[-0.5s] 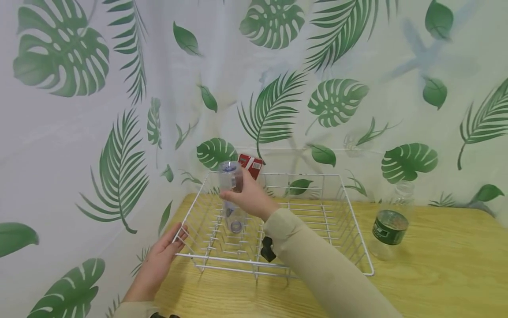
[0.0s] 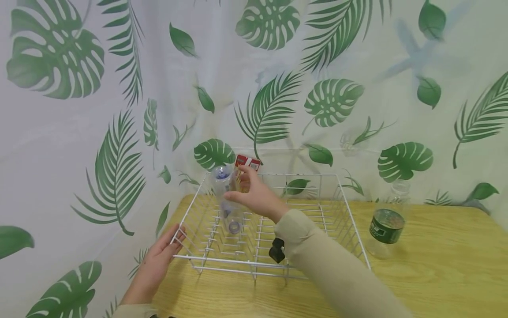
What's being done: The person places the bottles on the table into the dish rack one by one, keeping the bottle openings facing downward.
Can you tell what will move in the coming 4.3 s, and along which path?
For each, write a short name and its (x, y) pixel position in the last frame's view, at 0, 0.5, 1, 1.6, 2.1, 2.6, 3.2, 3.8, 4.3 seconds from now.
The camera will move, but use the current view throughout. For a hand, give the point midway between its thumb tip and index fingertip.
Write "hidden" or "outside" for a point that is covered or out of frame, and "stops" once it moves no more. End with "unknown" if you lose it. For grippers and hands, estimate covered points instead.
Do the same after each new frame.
clear plastic bottle with green label: (388, 223) (388, 223) (388, 223) (388, 223) (388, 223) (389, 222) (388, 223) (389, 221) (395, 213)
right hand: (242, 177) (265, 165) (319, 169) (393, 185) (414, 197) (390, 211) (376, 224) (377, 222) (382, 216)

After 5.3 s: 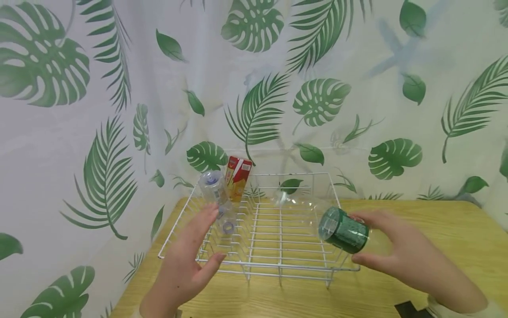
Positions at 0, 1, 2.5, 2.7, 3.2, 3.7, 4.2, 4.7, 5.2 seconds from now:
clear plastic bottle with green label: (335, 226) (301, 273) (303, 267) (305, 263) (316, 268) (325, 286) (326, 289) (330, 284) (345, 274)
left hand: (231, 226) (302, 265) (309, 260) (311, 258) (320, 263) (328, 279) (328, 276) (305, 267) (211, 224)
right hand: (349, 230) (317, 263) (337, 246) (347, 238) (354, 237) (331, 259) (326, 267) (337, 259) (354, 246)

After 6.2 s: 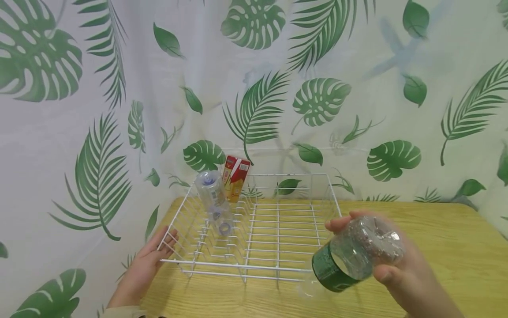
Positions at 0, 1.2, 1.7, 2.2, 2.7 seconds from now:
clear plastic bottle with green label: (343, 261) (241, 214) (225, 221) (216, 226) (217, 223)
right hand: (358, 229) (258, 184) (234, 192) (226, 197) (227, 201)

